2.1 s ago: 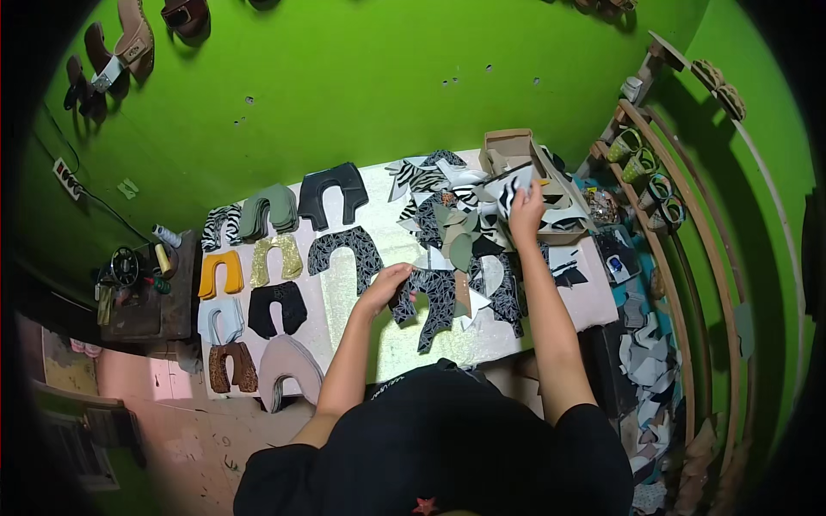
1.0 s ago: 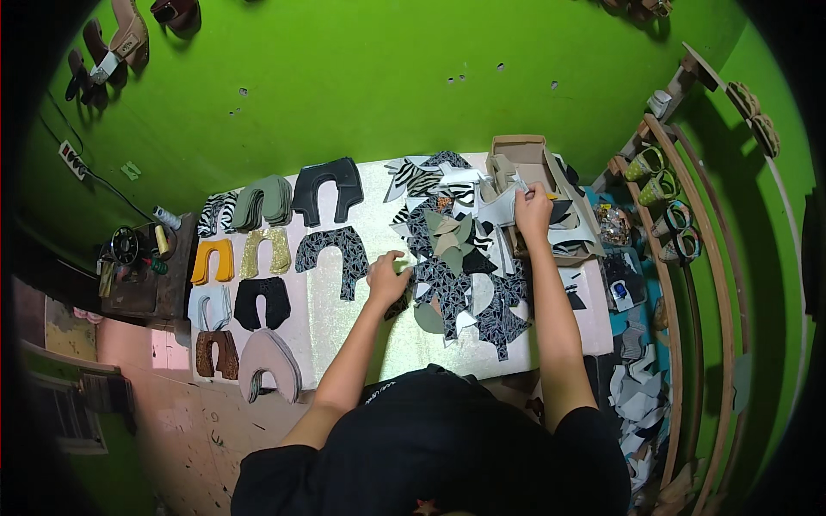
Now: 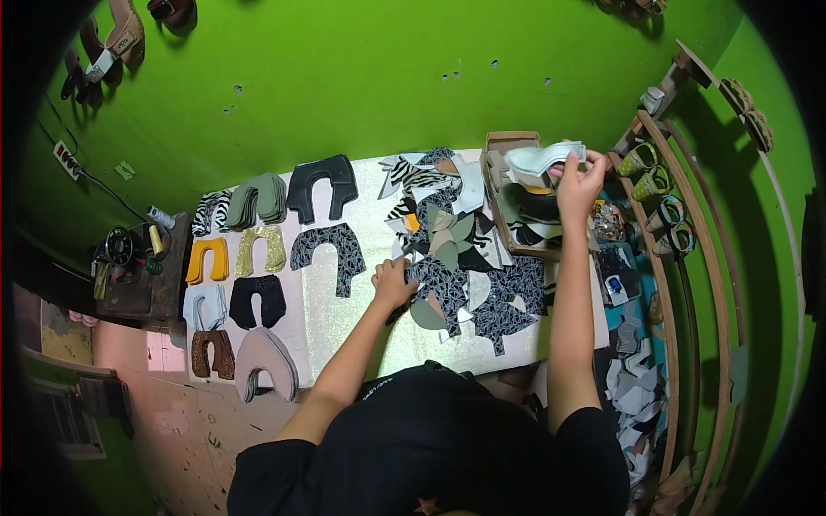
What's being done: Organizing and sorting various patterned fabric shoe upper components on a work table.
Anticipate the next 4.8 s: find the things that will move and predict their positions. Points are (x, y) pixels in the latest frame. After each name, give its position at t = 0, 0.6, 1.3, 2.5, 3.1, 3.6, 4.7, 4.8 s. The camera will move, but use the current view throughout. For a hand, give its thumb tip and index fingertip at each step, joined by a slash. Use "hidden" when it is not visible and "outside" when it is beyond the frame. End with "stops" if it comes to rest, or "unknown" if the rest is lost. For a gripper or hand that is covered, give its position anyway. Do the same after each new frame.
black and grey patterned shoe upper: (542, 160) (427, 203) (401, 218) (337, 252) (311, 257) (328, 258) (327, 235) (324, 237)
left hand: (416, 286)/(407, 263) (427, 252)/(408, 220) (361, 259)/(387, 244) (299, 272)/(336, 257) (277, 286)/(301, 269) (313, 280)/(314, 267) (312, 266)/(306, 251) (324, 267)/(317, 247)
right hand: (573, 152)/(581, 151) (502, 182)/(487, 187) (466, 238)/(460, 239) (358, 267)/(383, 240) (366, 260)/(362, 266) (362, 262)/(368, 261) (358, 250)/(370, 243) (357, 250)/(370, 244)

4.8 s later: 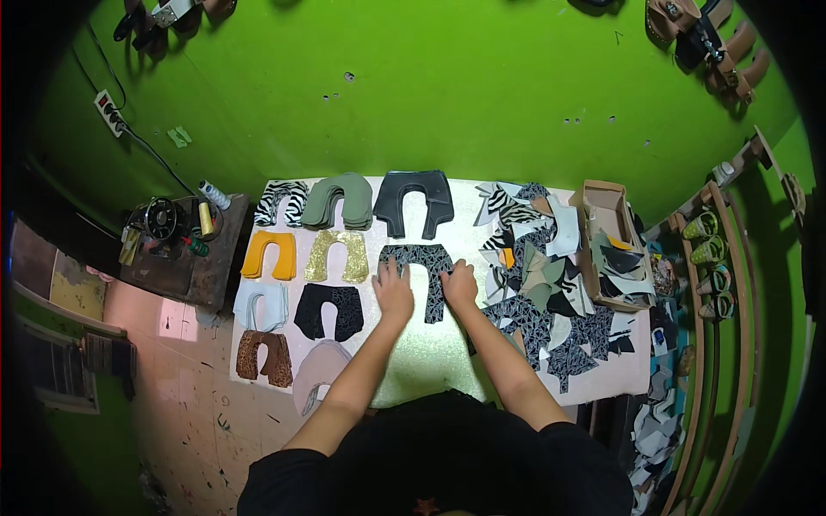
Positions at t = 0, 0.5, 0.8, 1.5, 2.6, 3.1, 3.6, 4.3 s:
black and grey patterned shoe upper: (520, 313) (520, 313) (520, 313) (527, 321) (529, 304) (528, 303) (526, 300) (494, 321)
black and grey patterned shoe upper: (591, 326) (591, 326) (591, 326) (591, 326) (599, 315) (629, 305) (614, 291) (550, 274)
left hand: (406, 284)/(402, 263) (421, 294)/(416, 275) (481, 325)/(484, 304) (491, 323)/(485, 306) (508, 305)/(505, 305) (507, 304)/(507, 306) (502, 302)/(507, 302) (467, 275)/(488, 280)
right hand: (442, 273)/(456, 268) (497, 291)/(501, 284) (542, 320)/(545, 315) (546, 356)/(569, 345) (580, 304)/(585, 314) (614, 290)/(615, 304) (614, 282)/(619, 283) (518, 279)/(520, 279)

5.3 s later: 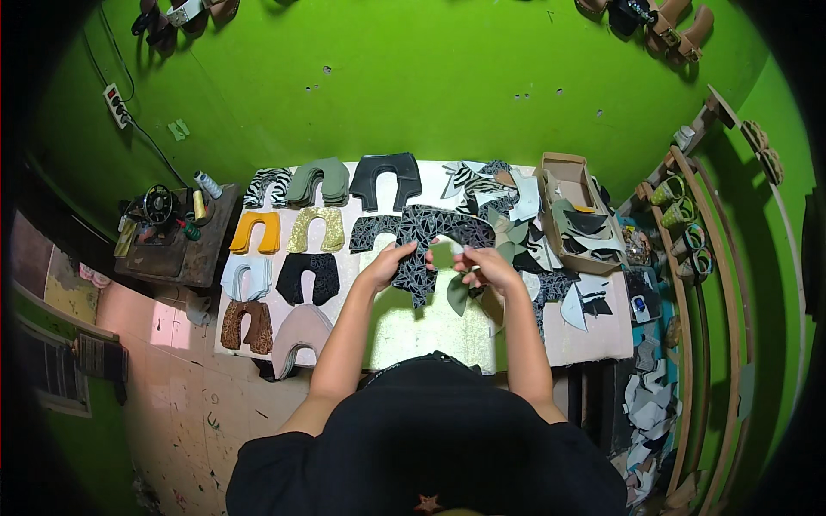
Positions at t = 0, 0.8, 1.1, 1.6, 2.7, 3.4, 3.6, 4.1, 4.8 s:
black and grey patterned shoe upper: (416, 252) (412, 236) (428, 239) (425, 268) (387, 221) stops
black and grey patterned shoe upper: (449, 223) (467, 215) (451, 291) (422, 284) (387, 221) stops
left hand: (415, 241)/(430, 242) (393, 220)/(421, 232) (410, 220)/(437, 238) (435, 270)/(450, 271) (364, 234)/(364, 228) (379, 249)/(381, 238) (384, 252)/(383, 241) (465, 285)/(466, 273) (504, 305)/(512, 289)
right hand: (466, 245)/(457, 259) (513, 204)/(512, 193) (479, 237)/(469, 225) (447, 238)/(438, 230) (419, 224)/(423, 221) (416, 241)/(422, 237) (423, 247)/(425, 242) (514, 294)/(527, 284) (542, 292)/(545, 291)

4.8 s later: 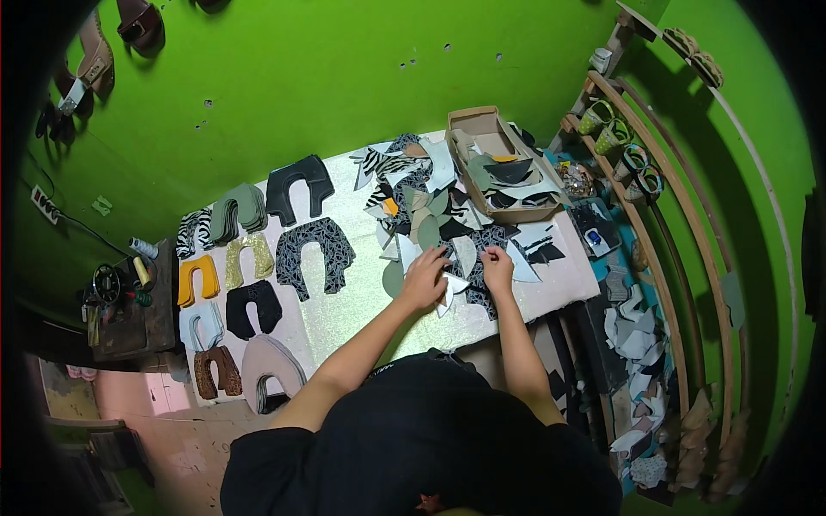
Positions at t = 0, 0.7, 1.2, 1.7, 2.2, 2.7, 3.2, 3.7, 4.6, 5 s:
black and grey patterned shoe upper: (492, 240) (490, 230) (478, 212) (503, 182) (449, 181) (439, 192) (433, 196) (489, 163) (446, 178) (532, 142)
black and grey patterned shoe upper: hidden hidden hidden hidden (417, 189) (408, 200) (405, 203) (385, 216) (432, 221) (442, 234)
left hand: (444, 279)/(447, 261) (445, 238)/(440, 219) (416, 204)/(420, 192) (417, 232)/(405, 219) (428, 214)/(431, 213) (389, 214)/(391, 217) (393, 219)/(393, 219) (363, 221)/(364, 221) (400, 218)/(395, 216) (414, 233)/(406, 224)
right hand: (481, 254)/(485, 252) (501, 204)/(500, 202) (501, 185)/(500, 182) (522, 160)/(517, 156) (470, 157)/(465, 152) (491, 208)/(493, 208) (465, 203)/(470, 202) (509, 175)/(509, 173) (474, 194)/(476, 192) (547, 173)/(551, 162)

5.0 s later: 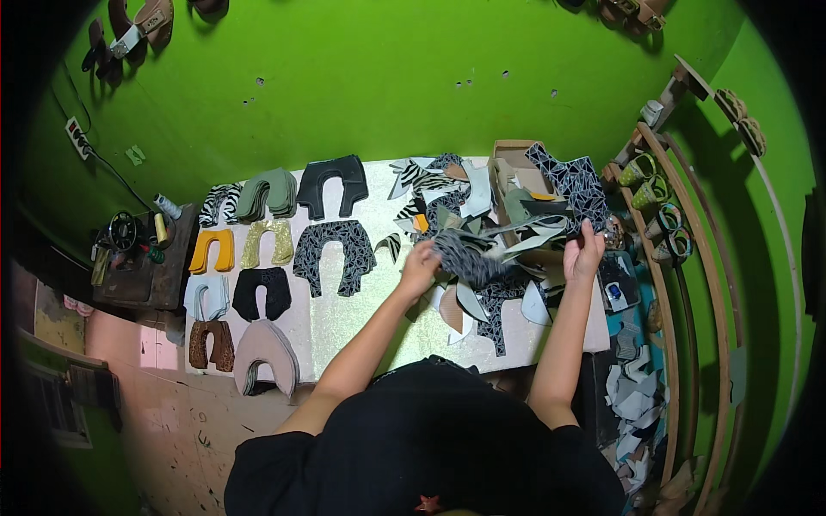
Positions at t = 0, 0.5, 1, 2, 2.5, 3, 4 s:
black and grey patterned shoe upper: (574, 184) (472, 214) (476, 195) (414, 241) (413, 238) (399, 242) (358, 245)
black and grey patterned shoe upper: (467, 261) (443, 251) (391, 236) (405, 253) (405, 248) (395, 245) (356, 248)
left hand: (439, 253)/(434, 243) (441, 251)/(438, 243) (396, 256)/(396, 235) (398, 257)/(419, 243) (400, 261)/(411, 249) (377, 255)/(389, 255) (328, 267)/(330, 260)
right hand: (583, 219)/(589, 208) (494, 221)/(485, 204) (508, 199)/(503, 185) (414, 240)/(408, 220) (439, 209)/(438, 192) (430, 249)/(422, 235) (389, 244)/(390, 229)

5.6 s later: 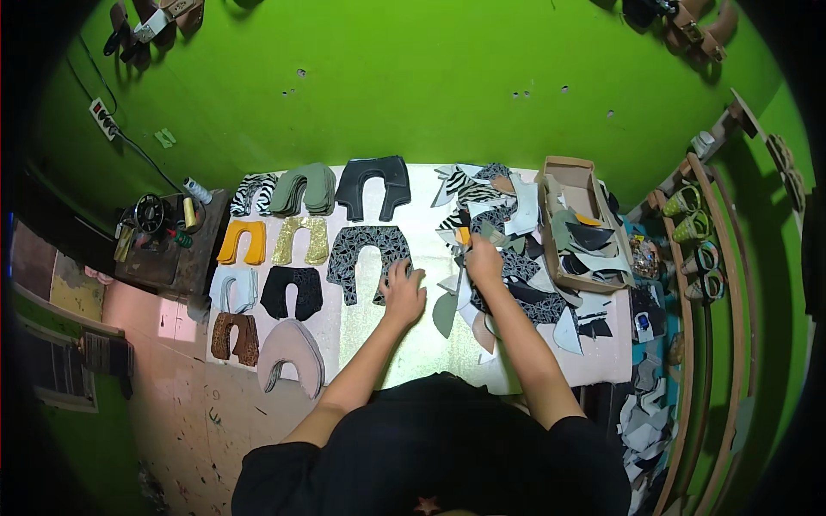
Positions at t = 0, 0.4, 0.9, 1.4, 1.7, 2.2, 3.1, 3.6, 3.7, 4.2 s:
small dark fabric scrap: (466, 224) (569, 232) hidden hidden hidden hidden hidden hidden hidden hidden
olive green fabric scrap: (444, 313) (450, 308) (445, 289) (519, 235) (574, 222) stops
black and grey patterned shoe upper: (516, 264) (516, 264) (503, 275) (600, 288) (602, 297) (510, 296) (475, 297) (464, 302) (463, 301) (447, 299)
black and grey patterned shoe upper: (542, 304) (542, 304) (542, 304) (542, 304) (542, 304) (548, 301) (557, 295) (555, 288) (531, 282) (448, 301)
left hand: (424, 290)/(422, 272) (451, 320)/(447, 289) (446, 293)/(438, 291) (519, 243)/(518, 232) (571, 237)/(561, 215) (494, 291)/(489, 285) (467, 299)/(457, 299) (453, 304)/(465, 285) (450, 304)/(461, 282) (431, 282)/(451, 290)
right hand: (474, 247)/(472, 241) (565, 233)/(573, 225) (502, 309)/(517, 289) (607, 302)/(614, 294) (615, 300)/(622, 293) (528, 323)/(531, 320) (545, 321)/(551, 306) (564, 286)/(558, 282) (536, 286)/(535, 277) (453, 315)/(453, 305)

